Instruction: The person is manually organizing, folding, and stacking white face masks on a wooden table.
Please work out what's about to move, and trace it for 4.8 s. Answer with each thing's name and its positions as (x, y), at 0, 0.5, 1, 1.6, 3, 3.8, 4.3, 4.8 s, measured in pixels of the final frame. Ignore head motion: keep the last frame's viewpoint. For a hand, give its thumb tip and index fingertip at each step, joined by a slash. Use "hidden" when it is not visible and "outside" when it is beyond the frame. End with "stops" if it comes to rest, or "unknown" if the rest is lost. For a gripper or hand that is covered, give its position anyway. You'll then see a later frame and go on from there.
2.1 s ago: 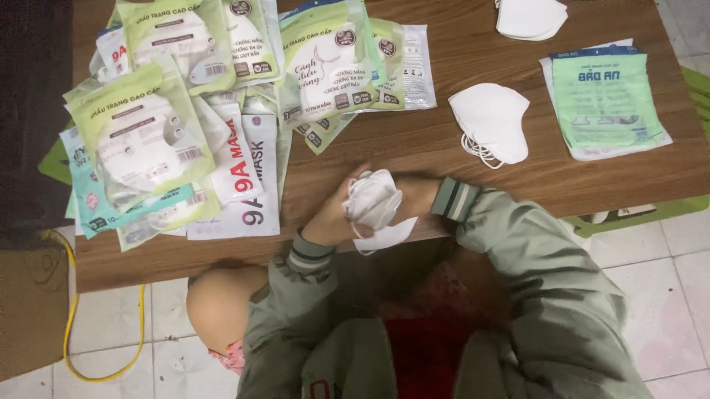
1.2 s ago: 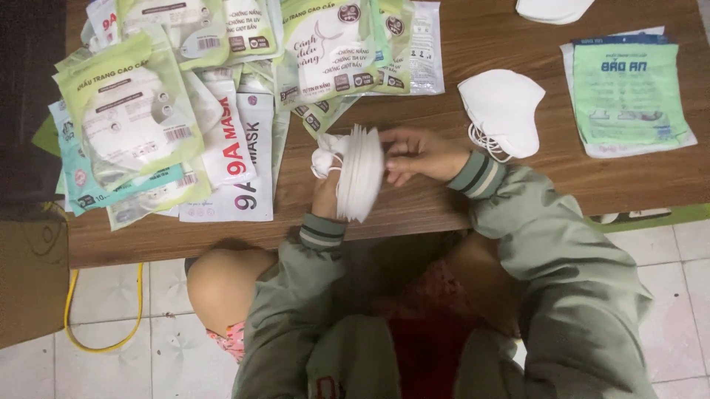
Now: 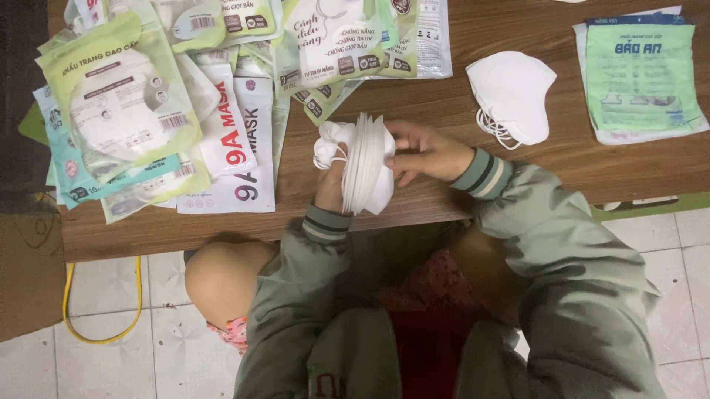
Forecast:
left hand: (346, 150)/(355, 138) (344, 144)/(352, 135) (342, 144)/(351, 135) stops
right hand: (383, 164)/(374, 130) (386, 149)/(378, 148) (388, 151)/(379, 115) (389, 138)/(377, 110) (385, 149)/(375, 113) (377, 156)/(371, 145) (380, 147)/(374, 119) (381, 152)/(376, 142)

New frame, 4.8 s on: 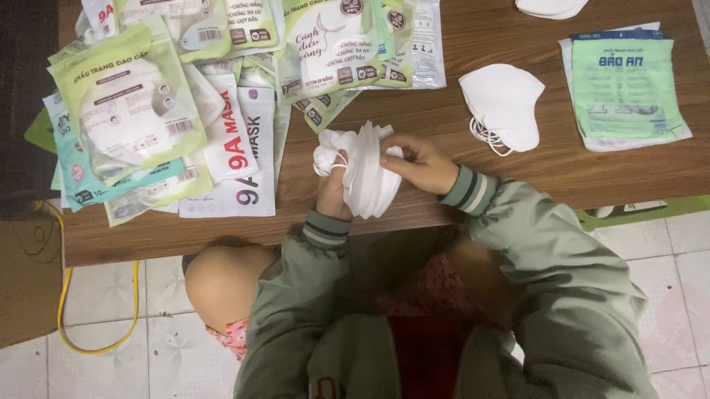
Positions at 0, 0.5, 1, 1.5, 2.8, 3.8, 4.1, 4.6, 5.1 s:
right hand: (380, 158)/(376, 149) (378, 160)/(376, 153) (383, 160)/(373, 128) (376, 163)/(369, 147) (379, 163)/(370, 142) (376, 167)/(368, 148) (375, 166)/(366, 146) (382, 159)/(372, 130) (379, 168)/(373, 142)

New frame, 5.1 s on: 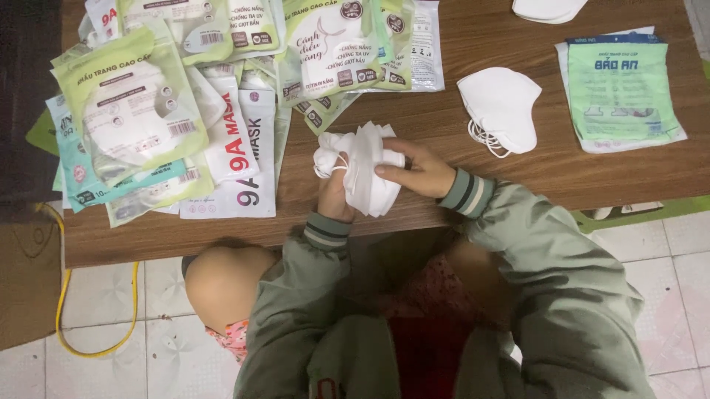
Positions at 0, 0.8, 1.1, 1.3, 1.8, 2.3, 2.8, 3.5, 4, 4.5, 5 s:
bundle of white face masks: (365, 170) (365, 169) (365, 169) (365, 169) (366, 167) (364, 168) (370, 171) (367, 151) (365, 131) (342, 161) (317, 144)
left hand: (341, 148)/(351, 140) (343, 148)/(353, 139) (344, 149)/(351, 139) (345, 151)/(350, 142) (350, 153)/(345, 148) (357, 159)/(345, 149) (369, 174)/(359, 159) (329, 164)/(317, 143) (365, 194)/(323, 128) (355, 176)/(332, 144) (329, 174)/(318, 157)
right hand: (379, 170)/(373, 144) (379, 161)/(369, 144) (374, 170)/(367, 147) (377, 169)/(371, 144) (377, 166)/(381, 118) (382, 163)/(382, 127) (381, 176)/(373, 144) (393, 154)/(393, 139) (390, 149)/(393, 137) (371, 160)/(363, 141) (430, 117)/(427, 90)

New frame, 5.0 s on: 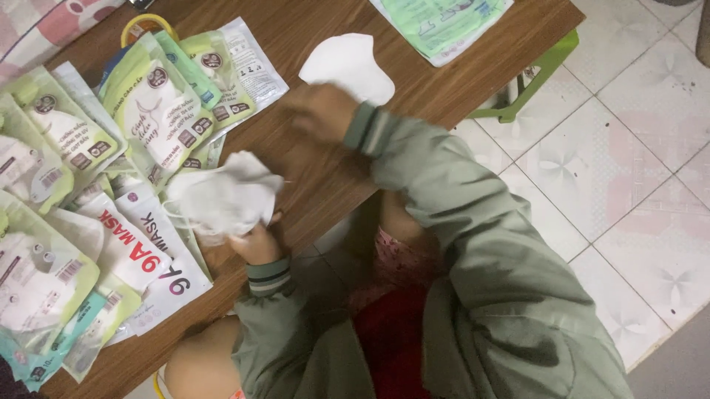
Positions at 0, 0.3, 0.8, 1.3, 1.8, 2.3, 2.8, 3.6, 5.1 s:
bundle of white face masks: (225, 197) (214, 202) (217, 197) (220, 197) (214, 201) (178, 230) (274, 188) (305, 96) (302, 103)
green Bao An mask bag: (444, 20) (444, 20) (444, 20) outside (340, 43) (261, 184) (247, 236) (272, 207) (262, 203)
left hand: (253, 215)/(235, 207) (246, 213)/(234, 205) (246, 209)/(231, 203) (247, 211)/(233, 205) (240, 211)/(232, 205) (226, 235)/(216, 225) (292, 219)/(294, 204) (320, 211)/(283, 181) (312, 209)/(303, 184)
right hand: (293, 119)/(274, 100) (402, 37)/(410, 10) (425, 65)/(442, 52) (439, 43)/(447, 48) (346, 40)/(351, 43) (222, 188)/(222, 188) (281, 176)/(279, 182) (297, 84)/(287, 68) (291, 82)/(285, 60)

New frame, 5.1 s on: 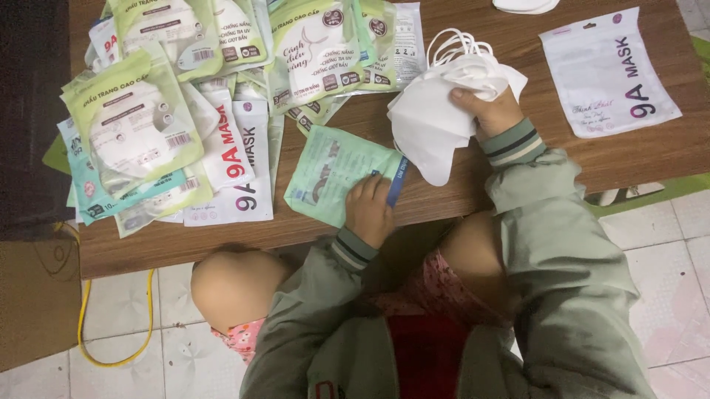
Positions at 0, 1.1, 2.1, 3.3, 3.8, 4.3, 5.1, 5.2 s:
bundle of white face masks: (446, 113) (402, 181) (405, 222) (394, 207) (398, 197) (401, 204) (391, 181) (390, 182)
green Bao An mask bag: (344, 177) (333, 183) (336, 180) (326, 175) (328, 169) (333, 171) (316, 184) (318, 184)
left hand: (384, 207)/(389, 180) (362, 183)/(365, 183) (371, 183)/(369, 177) (367, 178)/(360, 162) (366, 179)/(360, 163) (370, 183)/(370, 166) (347, 177)/(335, 159) (345, 176)/(334, 159)
right hand: (451, 91)/(454, 68) (388, 164)/(390, 147) (383, 206)/(395, 200) (385, 193)/(366, 176) (387, 184)/(375, 168) (384, 179)/(381, 179) (389, 179)/(389, 159) (395, 177)/(389, 157)

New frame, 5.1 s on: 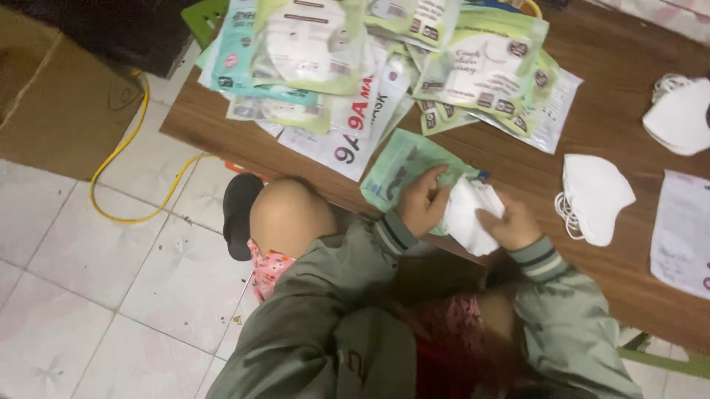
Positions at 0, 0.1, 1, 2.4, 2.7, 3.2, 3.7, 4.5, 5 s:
green Bao An mask bag: (413, 177) (414, 179) (435, 195) (461, 27) (477, 33) (487, 30) (480, 39) stops
flat stack of white face masks: (595, 196) (595, 196) (595, 196) (595, 196) (591, 183) (581, 178) (547, 194) (543, 201) (536, 201)
single white face mask: hidden hidden hidden hidden hidden hidden hidden (530, 189) (494, 184)
left hand: (446, 188)/(446, 168) (446, 186)/(446, 167) (477, 236)/(491, 224) (428, 64)/(472, 24) (436, 72)/(461, 49) (502, 107)/(519, 45) (504, 186)/(501, 174) (509, 175)/(491, 152) (484, 157)/(486, 154)
right hand: (473, 211)/(480, 195) (481, 213)/(483, 194) (466, 217)/(461, 215) (664, 217)/(658, 216) (610, 188)/(621, 181) (575, 178)/(628, 157) (546, 185)/(583, 173) (551, 171)/(554, 170) (537, 188)/(567, 154)

